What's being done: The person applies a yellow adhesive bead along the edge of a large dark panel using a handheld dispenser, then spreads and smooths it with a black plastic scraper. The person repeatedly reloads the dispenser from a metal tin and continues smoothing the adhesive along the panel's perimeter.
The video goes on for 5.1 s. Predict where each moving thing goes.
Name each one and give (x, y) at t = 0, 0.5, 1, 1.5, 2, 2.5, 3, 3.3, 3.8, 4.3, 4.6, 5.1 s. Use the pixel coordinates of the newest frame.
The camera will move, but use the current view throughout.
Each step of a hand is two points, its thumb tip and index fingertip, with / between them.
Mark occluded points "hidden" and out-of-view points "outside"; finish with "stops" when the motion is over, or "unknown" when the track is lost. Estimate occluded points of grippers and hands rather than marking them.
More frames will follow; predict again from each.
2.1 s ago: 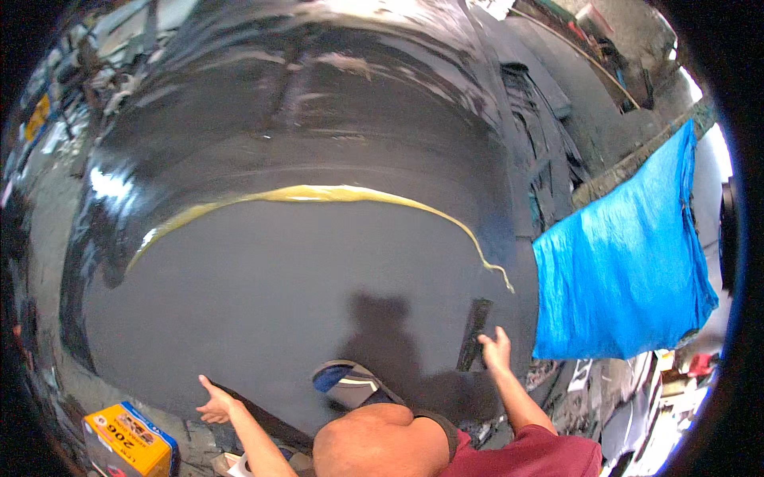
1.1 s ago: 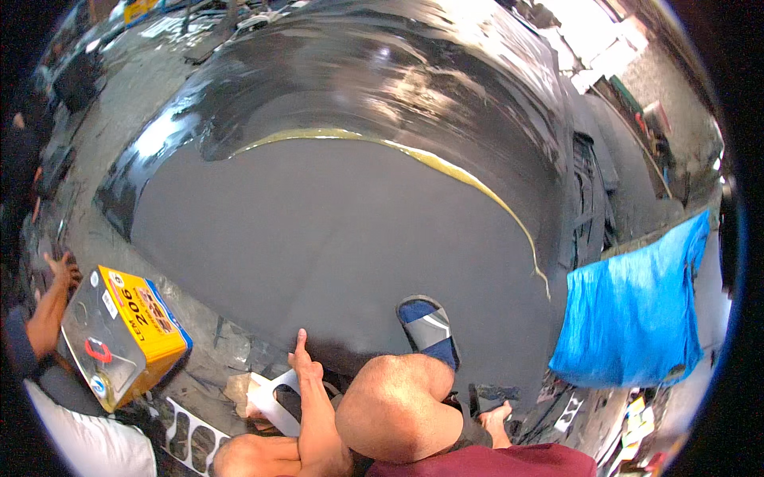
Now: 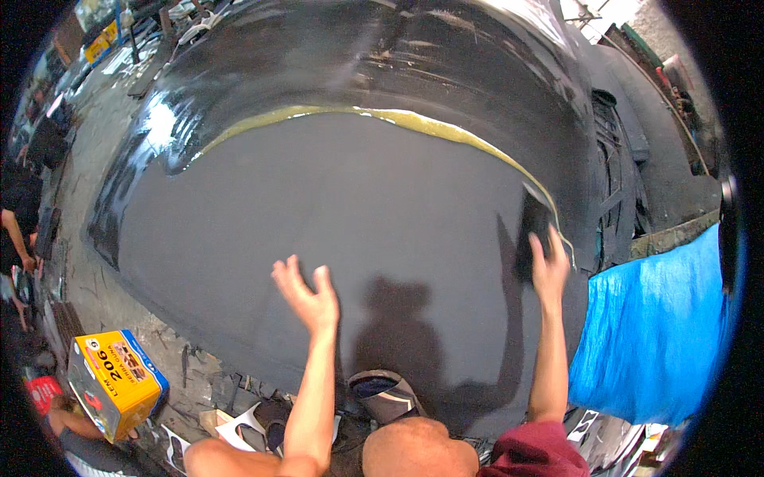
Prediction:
black rectangular scraper: (534, 227) (414, 110) (523, 179) (565, 253) (563, 239) (553, 317) (539, 385) (546, 378) (550, 376) (549, 384) (532, 352) (549, 223)
left hand: (322, 272)/(291, 258) (409, 257)/(381, 236) (398, 261)/(373, 237) (389, 255)/(368, 231) (347, 278)/(352, 246) (322, 395)/(346, 362) (287, 411)/(298, 368) (285, 443)/(296, 403) (310, 444)/(330, 401) (275, 429)/(295, 380) (250, 392)/(263, 341) (149, 301)/(142, 283)
right hand: (534, 239)/(546, 224) (433, 109)/(411, 106) (537, 182)/(517, 180) (581, 262)/(567, 251) (575, 250)/(566, 237) (563, 326)/(554, 313) (541, 398)/(538, 380) (543, 385)/(555, 377) (548, 378)/(562, 369) (547, 382)/(571, 376) (542, 341)/(561, 341) (550, 219)/(558, 209)

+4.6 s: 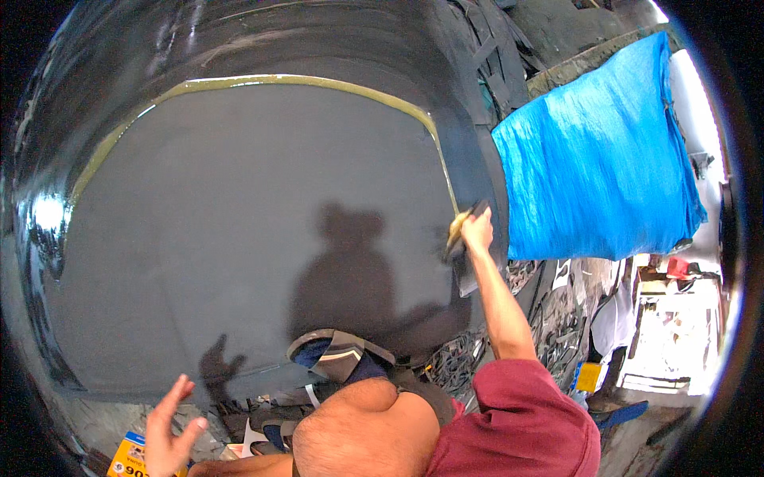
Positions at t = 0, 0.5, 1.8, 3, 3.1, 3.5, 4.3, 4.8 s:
black rectangular scraper: (464, 231) (415, 98) (48, 263) (150, 165) (179, 147) (311, 122) (440, 261) (491, 256)
left hand: (204, 429)/(182, 378) (117, 398)/(104, 388) (132, 348)/(116, 354) (128, 352)/(110, 356) (128, 357)/(111, 360) (124, 357)/(106, 359) outside outside/(205, 468)
right hand: (467, 216)/(489, 207) (414, 93)/(420, 80) (51, 267)/(48, 254) (155, 155)/(147, 169) (187, 133)/(177, 150) (333, 116)/(306, 126) (456, 271)/(441, 257) (493, 263)/(499, 249)

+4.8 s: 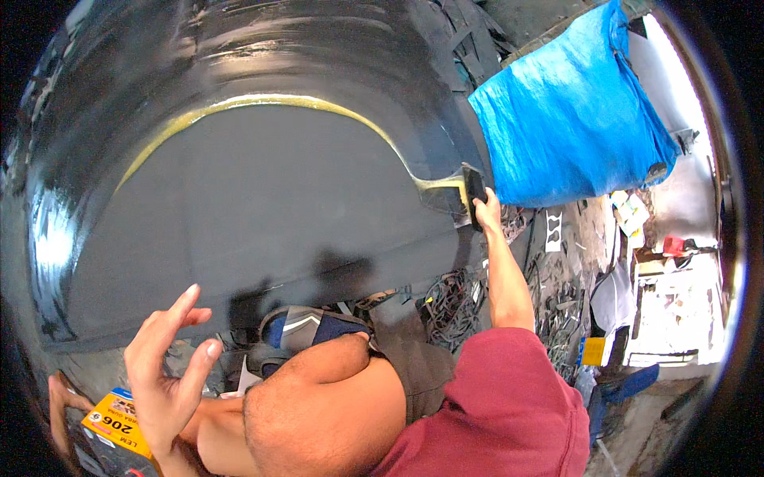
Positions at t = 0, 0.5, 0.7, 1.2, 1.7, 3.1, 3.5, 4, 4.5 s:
black rectangular scraper: (474, 194) (421, 196) (476, 200) (387, 219) (340, 171) (76, 215) (60, 276) (77, 323) (106, 318)
yellow metal adhesive tin with red handle: (113, 434) (113, 434) (113, 434) (113, 434) (113, 434) (113, 434) (117, 449) (123, 452) (123, 452)
left hand: (213, 350)/(191, 290) (247, 379)/(217, 310) (237, 369)/(216, 301) (225, 357)/(207, 286) (226, 388)/(204, 321) outside outside outside outside
right hand: (476, 199)/(480, 188) (429, 216)/(428, 199) (476, 203)/(484, 192) (390, 233)/(397, 218) (354, 194)/(353, 174) (88, 226)/(84, 208) (69, 281)/(64, 267) (78, 309)/(71, 310) (99, 298)/(99, 308)

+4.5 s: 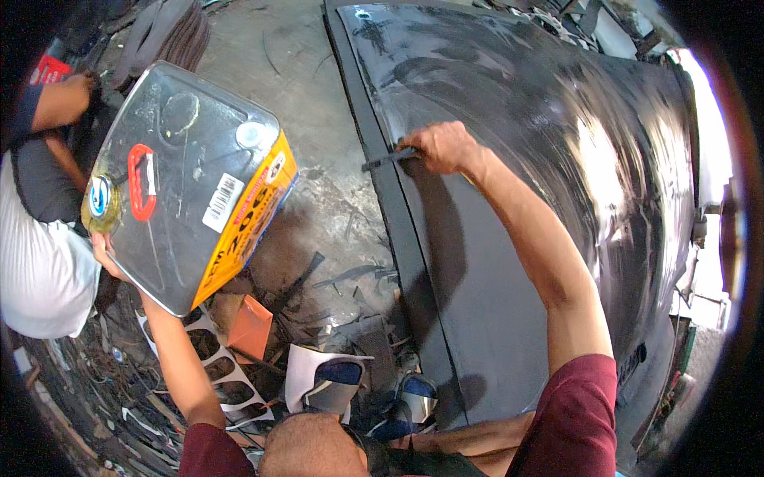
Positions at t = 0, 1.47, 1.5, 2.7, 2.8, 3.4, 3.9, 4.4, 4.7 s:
black rectangular scraper: (392, 159) (402, 174) (410, 175) (546, 292) (549, 305) (510, 412) (499, 441) (484, 439) (478, 411)
yellow metal adhesive tin with red handle: (191, 191) (186, 196) (191, 192) (205, 192) (203, 193) (228, 251) stops
left hand: (94, 233)/(108, 208) (99, 231)/(114, 203) (100, 227)/(116, 200) (102, 191)/(113, 175) (101, 190)/(110, 174) (228, 277)/(224, 258) (269, 324)/(266, 309) (352, 359)/(361, 349) (350, 356)/(356, 348)
right hand: (422, 157)/(404, 147) (440, 188)/(409, 173) (445, 178)/(413, 164) (548, 302)/(546, 289) (550, 315)/(547, 304) (505, 425)/(515, 412) (493, 444)/(508, 443) (475, 442)/(486, 442) (464, 416)/(478, 415)

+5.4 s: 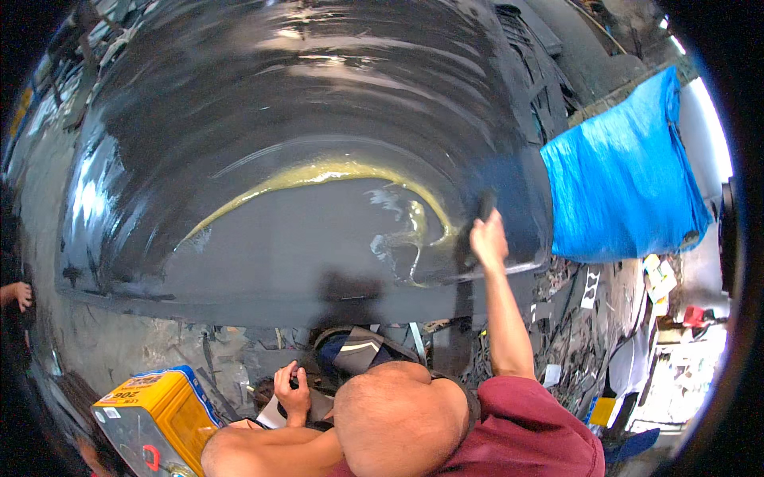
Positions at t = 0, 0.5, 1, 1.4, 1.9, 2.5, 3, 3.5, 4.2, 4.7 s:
black rectangular scraper: (482, 217) (386, 134) (158, 235) (53, 218) (185, 220) (199, 224) (162, 250) (181, 291) (52, 367) (91, 427)
yellow metal adhesive tin with red handle: (155, 421) (155, 421) (155, 421) (155, 421) (184, 426) (159, 388) (146, 398) stops
round blue and white tin cap: outside outside outside outside outside outside (152, 412) (152, 424) (144, 453) (146, 443)
left hand: (299, 370)/(294, 364) (304, 373)/(297, 368) (308, 368)/(299, 363) outside outside (183, 466)/(182, 464) (172, 423)/(147, 416) (173, 421)/(134, 411) (151, 443)/(138, 454) (159, 433)/(141, 426)
right hand: (481, 222)/(491, 210) (387, 148)/(396, 136) (181, 237)/(169, 227) (73, 220)/(46, 213) (193, 235)/(190, 205) (208, 244)/(208, 214) (178, 252)/(172, 243) (199, 296)/(181, 289) (61, 378)/(39, 346) (114, 438)/(82, 416)

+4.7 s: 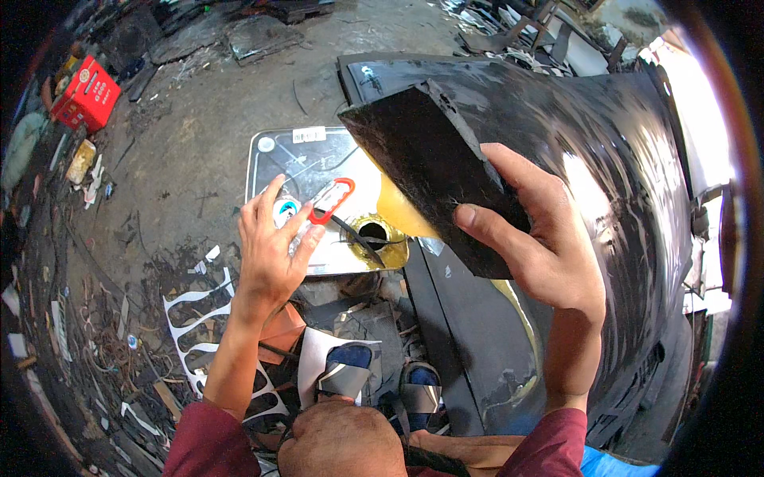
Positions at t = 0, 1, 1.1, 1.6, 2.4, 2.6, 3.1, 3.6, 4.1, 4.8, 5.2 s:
black rectangular scraper: (436, 173) (408, 251) (447, 277) (439, 233) (540, 340) (521, 280) (430, 227) (427, 236) (415, 253) (404, 115) (456, 282)
left hand: (306, 231)/(307, 205) (264, 206)/(256, 182) (262, 207)/(256, 185) (248, 200)/(245, 183) (216, 189)/(221, 178) (216, 193)/(220, 182) (226, 202)/(229, 190) (229, 204)/(230, 192) (240, 199)/(242, 187) stops
right hand: (458, 228)/(454, 165) (421, 288)/(421, 250) (455, 302)/(456, 268) (461, 264)/(450, 231) (533, 348)/(545, 343) (515, 293)/(526, 287) (453, 242)/(445, 221) (430, 263)/(437, 240) (422, 276)/(424, 253) (433, 177)/(424, 116) (460, 301)/(466, 279)

